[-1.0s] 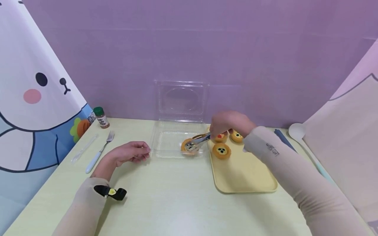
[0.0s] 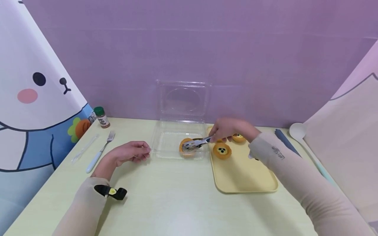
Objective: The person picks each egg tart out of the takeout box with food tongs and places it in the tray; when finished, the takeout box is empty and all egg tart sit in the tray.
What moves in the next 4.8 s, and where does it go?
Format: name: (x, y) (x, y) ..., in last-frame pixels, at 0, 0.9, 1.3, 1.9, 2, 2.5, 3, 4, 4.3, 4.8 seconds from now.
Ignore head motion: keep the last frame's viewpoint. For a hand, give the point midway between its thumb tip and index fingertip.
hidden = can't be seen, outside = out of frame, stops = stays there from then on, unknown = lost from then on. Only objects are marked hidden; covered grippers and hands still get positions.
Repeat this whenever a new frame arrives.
metal food tongs: (204, 141) (205, 144) (203, 142) (208, 135) (209, 135) (213, 134) (220, 133) (251, 139) (257, 142) (266, 151)
egg tart with dark berries: (188, 147) (187, 149) (184, 146) (187, 135) (188, 135) (191, 133) (198, 130) (226, 132) (234, 134) (243, 144)
right hand: (209, 142) (209, 146) (208, 144) (212, 137) (213, 137) (217, 137) (227, 136) (256, 143) (263, 146) (273, 154)

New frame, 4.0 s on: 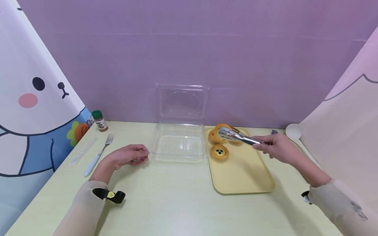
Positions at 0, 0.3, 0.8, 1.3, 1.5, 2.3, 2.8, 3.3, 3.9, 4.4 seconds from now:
metal food tongs: (246, 140) (253, 142) (262, 151) (263, 157) (262, 158) (262, 156) (266, 155) (264, 154) stops
egg tart with dark berries: (222, 133) (230, 135) (239, 145) (239, 153) (239, 154) (240, 155) (242, 155) (241, 154) stops
right hand: (252, 143) (259, 146) (269, 154) (269, 160) (269, 161) (268, 159) (270, 158) (269, 157) stops

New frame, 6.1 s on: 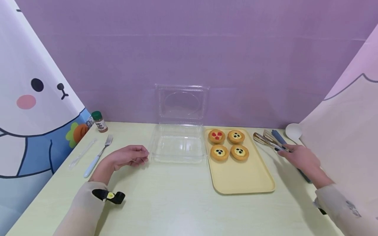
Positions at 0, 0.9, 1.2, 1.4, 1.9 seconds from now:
metal food tongs: (276, 145) (275, 149) (274, 151) stops
right hand: (280, 147) (280, 152) (280, 155) (281, 159) (281, 160)

